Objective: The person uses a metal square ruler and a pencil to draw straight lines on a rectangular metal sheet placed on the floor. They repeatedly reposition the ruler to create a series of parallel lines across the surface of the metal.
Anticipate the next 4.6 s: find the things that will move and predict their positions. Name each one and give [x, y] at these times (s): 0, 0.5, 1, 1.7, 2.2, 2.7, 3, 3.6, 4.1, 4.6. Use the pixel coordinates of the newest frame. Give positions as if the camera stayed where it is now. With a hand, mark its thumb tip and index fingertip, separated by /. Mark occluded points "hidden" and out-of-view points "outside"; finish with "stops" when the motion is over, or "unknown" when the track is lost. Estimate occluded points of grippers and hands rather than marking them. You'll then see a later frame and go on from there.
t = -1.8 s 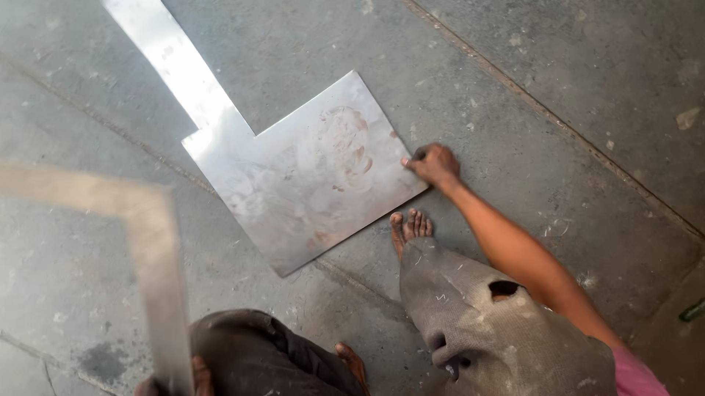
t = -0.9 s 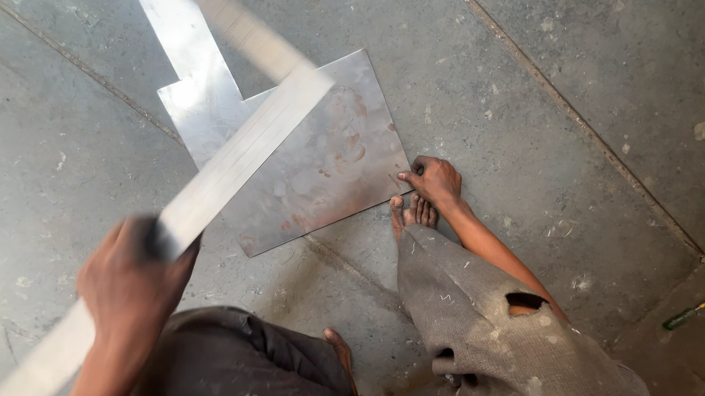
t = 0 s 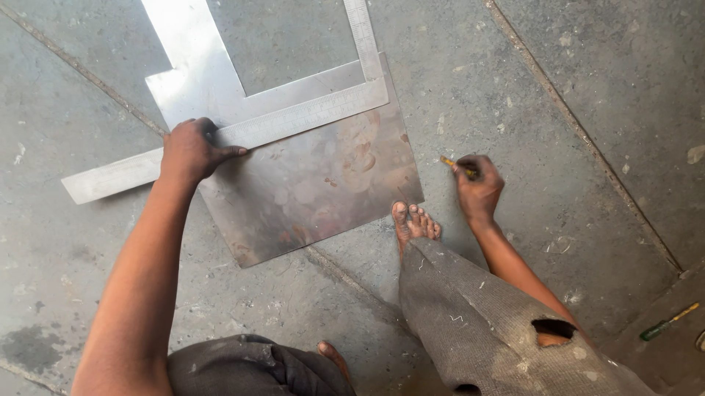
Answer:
L-shaped steel square ruler: [273, 126] [273, 127] [281, 125] [285, 127] [290, 123] [292, 121] [329, 136] [508, 213] [410, 129] [382, 90]
small yellow marking pencil: [458, 167] [454, 170] [447, 175] [444, 174] [446, 175] [450, 172] [492, 172] hidden hidden hidden
left hand: [245, 155]/[211, 132] [247, 156]/[215, 134] [255, 152]/[225, 128] [255, 156]/[227, 131] [257, 154]/[228, 125] [258, 154]/[228, 126] [284, 162]/[255, 131] [356, 203]/[345, 202] [297, 263]/[302, 239] [295, 253]/[304, 228]
right hand: [457, 164]/[465, 157] [448, 169]/[445, 164] [441, 175]/[442, 166] [436, 176]/[438, 165] [440, 176]/[441, 167] [444, 173]/[446, 164] [507, 160]/[506, 158] [542, 261]/[526, 254] [384, 244]/[387, 222] [404, 220]/[390, 204]

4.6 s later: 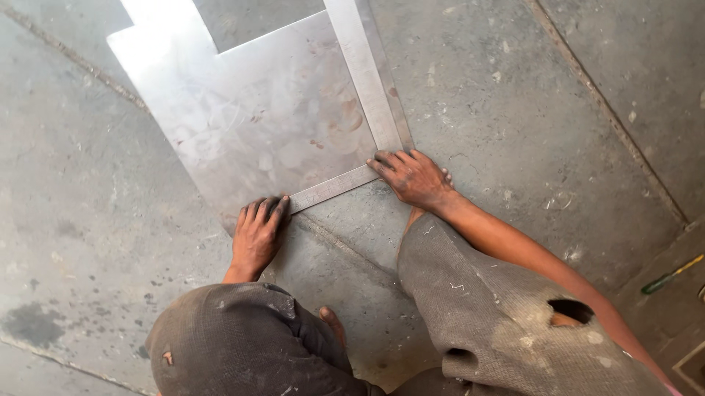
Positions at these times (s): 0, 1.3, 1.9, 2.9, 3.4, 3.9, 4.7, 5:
L-shaped steel square ruler: [347, 33] [348, 48] [351, 45] [349, 50] [348, 53] [348, 56] [352, 34] [375, 44]
small yellow marking pencil: hidden hidden hidden hidden hidden hidden [448, 107] [447, 81]
left hand: [279, 220]/[284, 195] [283, 219]/[284, 202] [279, 218]/[280, 200] [276, 219]/[279, 202] [277, 219]/[277, 200] [277, 215]/[278, 198] [270, 215]/[275, 192] [300, 168]/[302, 148]
right hand: [387, 176]/[371, 161] [404, 209]/[371, 170] [397, 193]/[369, 165] [404, 207]/[367, 168] [401, 205]/[366, 166] [389, 186]/[364, 161] [449, 113]/[447, 102] [448, 94]/[451, 77]

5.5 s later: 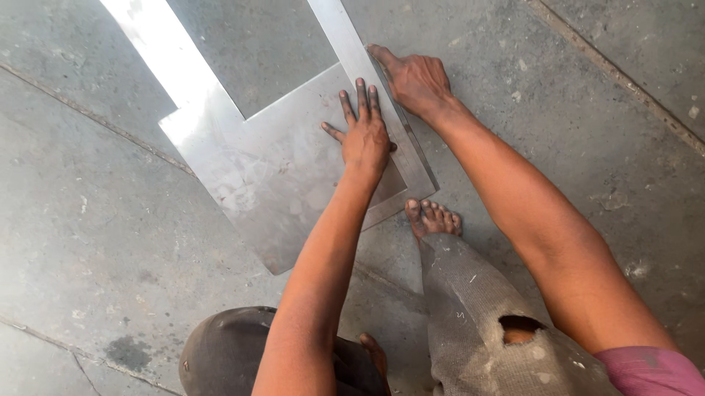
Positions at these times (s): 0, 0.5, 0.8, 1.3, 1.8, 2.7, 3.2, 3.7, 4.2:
L-shaped steel square ruler: [366, 88] [364, 82] [367, 84] [367, 84] [370, 93] [371, 96] [316, 154] [277, 121] [274, 117]
small yellow marking pencil: [420, 96] [414, 82] [410, 73] [436, 131] [460, 187] hidden hidden [412, 106] [393, 99]
left hand: [393, 149]/[370, 87] [380, 131]/[370, 84] [390, 142]/[371, 85] [389, 139]/[372, 86] [349, 170]/[347, 162] [302, 176]/[255, 126] [268, 203]/[229, 176] [247, 158]/[225, 147] [246, 155]/[222, 138]
right hand: [390, 74]/[375, 45] [453, 202]/[438, 179] [420, 90]/[410, 67] [402, 95]/[391, 74] [462, 195]/[457, 175] [532, 169]/[499, 159] [474, 76]/[474, 59] [408, 112]/[405, 96] [384, 101]/[384, 92]

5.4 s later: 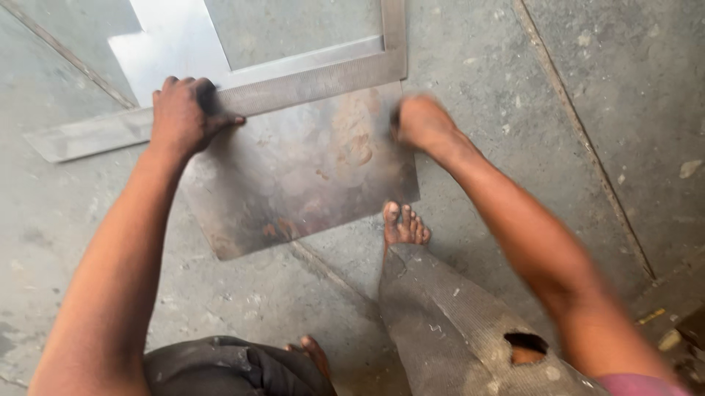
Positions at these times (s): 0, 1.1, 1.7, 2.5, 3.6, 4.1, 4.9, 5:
L-shaped steel square ruler: [275, 93] [249, 89] [256, 86] [283, 89] [281, 91] [282, 95] [276, 91] [276, 90]
small yellow marking pencil: hidden hidden [373, 153] [351, 103] [353, 104] [345, 104] [337, 106] [337, 105]
left hand: [242, 119]/[210, 90] [222, 124]/[186, 89] [228, 121]/[195, 82] [235, 119]/[206, 84] [236, 117]/[208, 84] [237, 122]/[210, 86] [233, 118]/[204, 85] [234, 118]/[204, 84]
right hand: [400, 123]/[400, 117] [381, 180]/[383, 170] [372, 157]/[371, 149] [347, 106]/[347, 97] [350, 106]/[348, 102] [347, 104]/[346, 103] [334, 109]/[334, 102] [333, 108]/[333, 100]

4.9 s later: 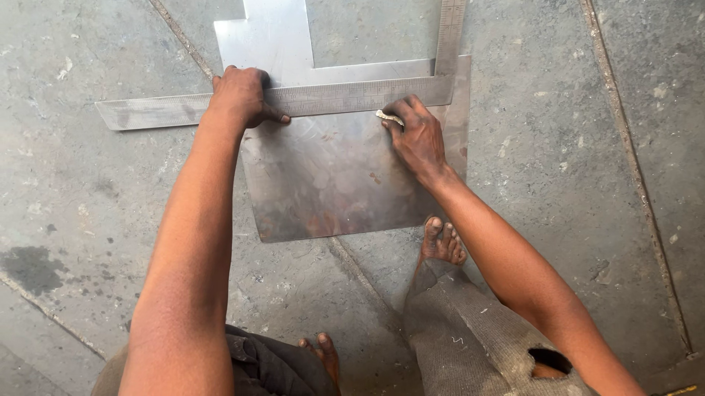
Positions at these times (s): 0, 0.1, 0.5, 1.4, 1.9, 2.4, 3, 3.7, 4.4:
L-shaped steel square ruler: [328, 99] [328, 98] [329, 108] [368, 181] [370, 187] [373, 190] [373, 188] [346, 204] [346, 225]
small yellow marking pencil: [390, 118] [391, 117] [436, 159] [516, 235] [505, 220] [487, 206] [466, 199] [520, 217] hidden
left hand: [289, 125]/[265, 92] [289, 125]/[265, 92] [284, 129]/[261, 96] [341, 201]/[319, 174] [343, 209]/[320, 187] [344, 210]/[323, 190] [343, 208]/[323, 185] [316, 211]/[290, 208] [319, 230]/[289, 228]
right hand: [387, 121]/[387, 114] [386, 120]/[387, 112] [388, 156]/[387, 152] [510, 234]/[517, 226] [499, 218]/[500, 211] [481, 207]/[484, 199] [465, 200]/[465, 196] [511, 221]/[511, 215] [460, 240]/[453, 229]

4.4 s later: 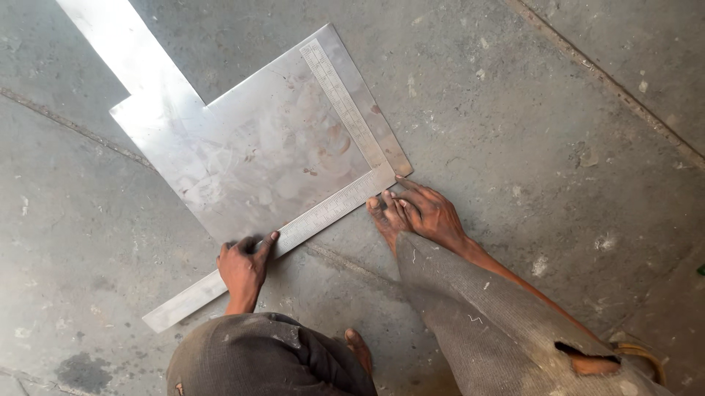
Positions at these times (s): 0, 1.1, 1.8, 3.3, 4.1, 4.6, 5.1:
L-shaped steel square ruler: [306, 224] [307, 228] [308, 225] [318, 229] [292, 191] [302, 184] [306, 186]
small yellow marking pencil: hidden [396, 110] hidden hidden [459, 180] [386, 177] [360, 181]
left hand: [276, 237]/[258, 242] [276, 237]/[260, 244] [276, 235]/[264, 242] [287, 234]/[275, 241] [274, 220]/[247, 204] [277, 212]/[252, 198] [280, 214]/[256, 201]
right hand: [406, 203]/[398, 195] [405, 119]/[399, 108] [347, 67]/[332, 40] [448, 213]/[433, 191] [455, 180]/[451, 168] [384, 180]/[379, 170] [358, 184]/[355, 177]

